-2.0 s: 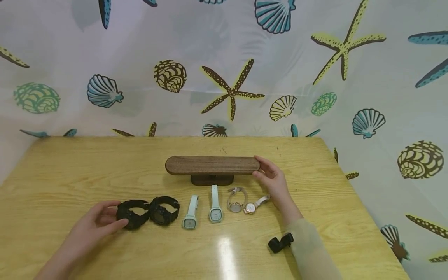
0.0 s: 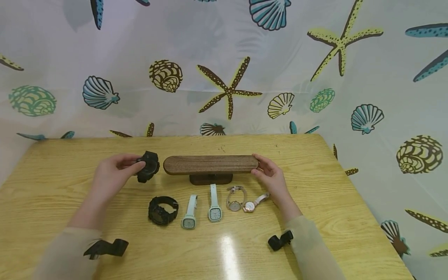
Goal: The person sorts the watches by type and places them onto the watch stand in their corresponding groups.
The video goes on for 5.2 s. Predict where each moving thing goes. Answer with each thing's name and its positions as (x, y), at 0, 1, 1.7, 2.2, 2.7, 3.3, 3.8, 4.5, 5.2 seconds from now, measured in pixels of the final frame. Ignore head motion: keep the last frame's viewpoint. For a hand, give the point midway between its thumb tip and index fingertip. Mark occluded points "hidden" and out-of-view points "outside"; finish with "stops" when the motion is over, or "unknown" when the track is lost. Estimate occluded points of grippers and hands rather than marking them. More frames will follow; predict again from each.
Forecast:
black sports watch: (148, 166) (167, 164) (181, 163) (193, 164) (201, 162) stops
black sports watch: (162, 212) (162, 212) (162, 212) (162, 212) (162, 212) (162, 212) (162, 213) (162, 212) (162, 192)
left hand: (140, 156) (158, 160) (170, 162) (181, 162) (187, 162) (174, 163) (157, 201) (157, 204) (157, 187)

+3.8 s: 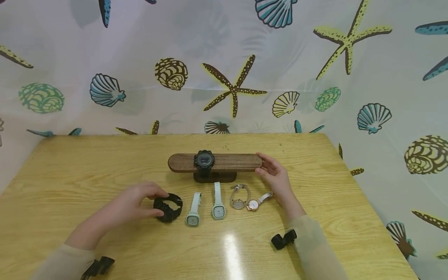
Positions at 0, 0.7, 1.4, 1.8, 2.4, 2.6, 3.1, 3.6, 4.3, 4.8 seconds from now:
black sports watch: (167, 210) (167, 209) (167, 189) (158, 164) (163, 162) (166, 162) (170, 161) (177, 161) (184, 161) (184, 160)
left hand: (162, 198) (162, 202) (161, 184) (151, 157) (154, 154) (156, 155) (160, 155) (168, 160) (173, 159) (167, 155)

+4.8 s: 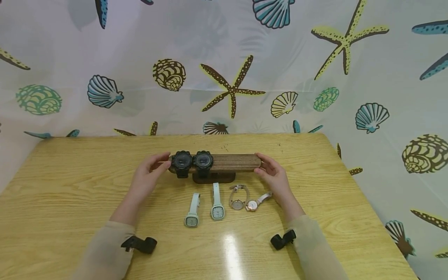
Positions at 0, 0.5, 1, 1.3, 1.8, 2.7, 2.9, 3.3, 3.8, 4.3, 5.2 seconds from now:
round white-faced watch with pale metallic band: (237, 205) (237, 205) (237, 205) (237, 205) (237, 205) (236, 203) (236, 202) (237, 188) (262, 158) stops
right hand: (241, 159) (241, 159) (242, 159) (242, 158) (231, 165) (222, 197) (221, 197) (224, 187) (246, 156) (247, 154) (244, 158)

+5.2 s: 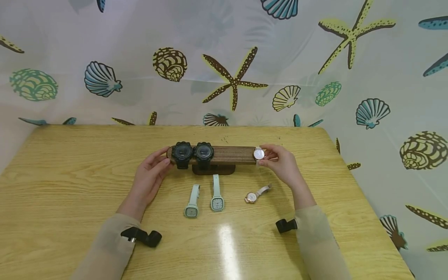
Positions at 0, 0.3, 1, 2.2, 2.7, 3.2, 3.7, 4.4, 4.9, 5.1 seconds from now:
round white-faced watch with pale metallic band: (259, 154) (258, 155) (247, 155) (230, 155) (223, 154) stops
right hand: (244, 153) (243, 154) (233, 153) (216, 154) (210, 154) (207, 154) (213, 157) (235, 189) (235, 195) (236, 192)

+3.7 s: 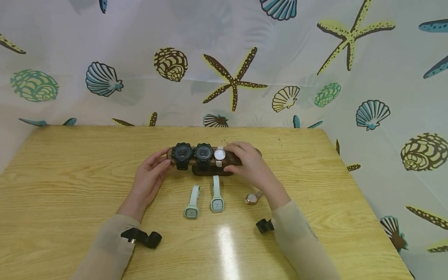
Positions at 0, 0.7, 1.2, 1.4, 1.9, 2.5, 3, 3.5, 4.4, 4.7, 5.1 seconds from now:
rose-gold watch with white strap: (252, 198) (252, 198) (252, 198) (249, 199) (249, 198) (265, 166) (262, 152) (257, 152) (253, 155) (247, 155) (238, 155)
right hand: (213, 157) (235, 189) (235, 195) (236, 193) (237, 195) (246, 164) (247, 147) (243, 149) (238, 155) (232, 155) (225, 156)

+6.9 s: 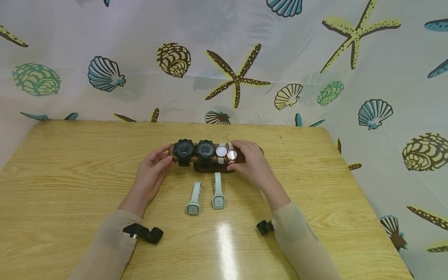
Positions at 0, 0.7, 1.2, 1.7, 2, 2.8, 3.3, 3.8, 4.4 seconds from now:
mint green square watch: (193, 208) (193, 208) (190, 209) (192, 209) (190, 197) (236, 147) (262, 142) (262, 150) (262, 151)
right hand: (218, 153) (186, 195) (180, 202) (184, 204) (181, 197) (225, 145) (248, 136) (247, 143) (248, 149)

